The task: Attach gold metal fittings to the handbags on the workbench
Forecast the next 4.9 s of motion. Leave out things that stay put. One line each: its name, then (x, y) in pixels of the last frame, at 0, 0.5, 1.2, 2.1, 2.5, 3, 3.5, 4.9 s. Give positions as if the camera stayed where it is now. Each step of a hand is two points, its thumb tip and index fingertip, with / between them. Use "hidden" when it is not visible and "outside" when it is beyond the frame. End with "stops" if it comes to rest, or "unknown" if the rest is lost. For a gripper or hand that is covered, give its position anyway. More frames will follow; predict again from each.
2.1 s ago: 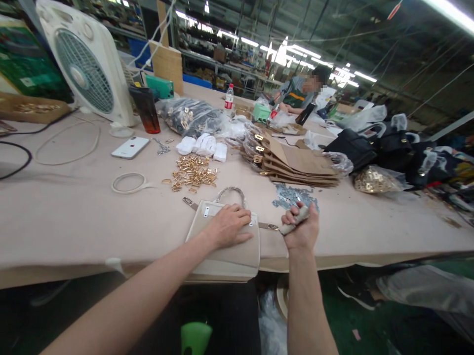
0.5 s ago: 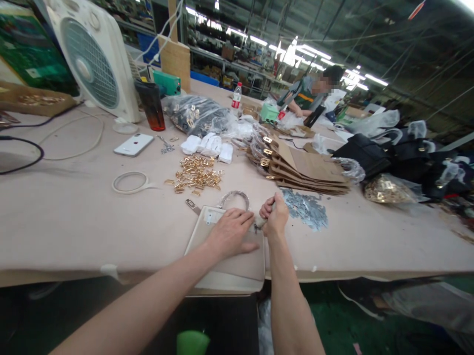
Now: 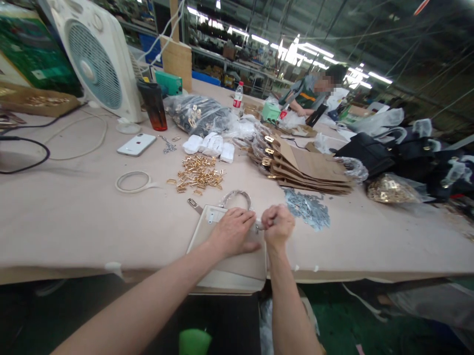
gray wrapped hand tool: (271, 223) (267, 228) (285, 242) (239, 227) (236, 222) (243, 215) hidden (231, 217)
left hand: (259, 247)/(258, 220) (259, 248)/(258, 221) (232, 232)/(237, 224) (231, 229)/(235, 226) (231, 230)/(235, 222) (232, 227)/(237, 219) (233, 228)/(238, 218) (231, 233)/(233, 224)
right hand: (285, 208)/(275, 221) (283, 212)/(274, 226) (316, 223)/(303, 235) (252, 214)/(241, 227) (251, 207)/(241, 220) (257, 188)/(252, 201) unknown

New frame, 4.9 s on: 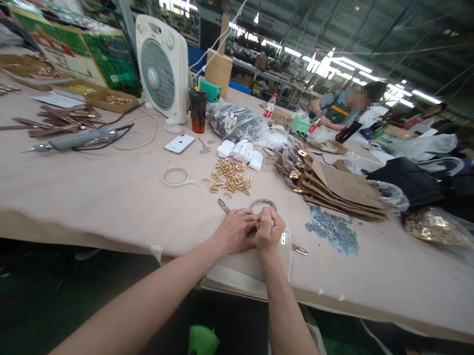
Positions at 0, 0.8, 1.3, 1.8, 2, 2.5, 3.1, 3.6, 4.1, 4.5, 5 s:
gray wrapped hand tool: (267, 224) (264, 222) (266, 224) (290, 232) (314, 239) (242, 223) (241, 219) (246, 209) (249, 211) (236, 219) (323, 238)
left hand: (260, 239)/(263, 230) (264, 239)/(263, 227) (263, 240)/(263, 227) (264, 244)/(265, 217) (251, 239)/(254, 211) (241, 237)/(243, 223) (240, 235)/(242, 221) (242, 238)/(242, 217) (242, 237)/(242, 220) (241, 235)/(240, 221) (244, 230)/(244, 211)
right hand: (267, 209)/(262, 224) (269, 202)/(262, 217) (273, 206)/(267, 224) (312, 218)/(299, 231) (347, 223)/(331, 233) (255, 205)/(246, 219) (245, 195)/(240, 210) (255, 182)/(249, 196) (254, 193)/(246, 209) (246, 195)/(241, 212) (350, 225)/(331, 232)

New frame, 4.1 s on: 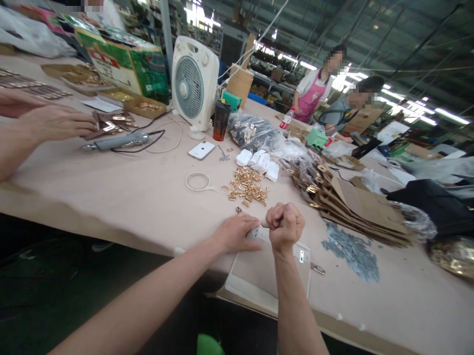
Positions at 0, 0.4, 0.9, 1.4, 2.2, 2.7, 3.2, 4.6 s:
gray wrapped hand tool: (273, 224) (258, 230) (343, 258) (402, 303) (398, 298) stops
left hand: (261, 249)/(261, 231) (260, 246)/(260, 232) (263, 242)/(262, 222) (261, 241)/(261, 222) (264, 237)/(266, 219) (205, 197)/(210, 191) (161, 263)/(166, 258) (316, 339)/(326, 308)
right hand: (281, 207)/(272, 222) (272, 208)/(266, 224) (378, 249)/(356, 254) (417, 282)/(413, 284) (454, 348)/(434, 333) unknown

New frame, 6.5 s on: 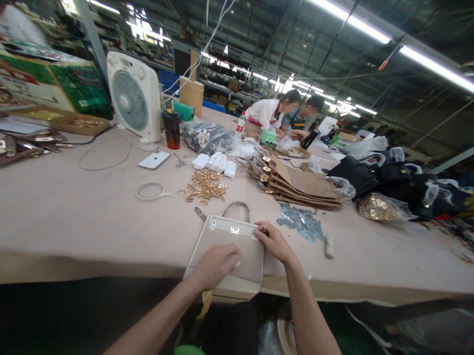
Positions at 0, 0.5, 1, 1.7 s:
right hand: (256, 232)/(257, 237) (252, 236)/(254, 223) (258, 234)/(255, 228) (259, 233)/(260, 237)

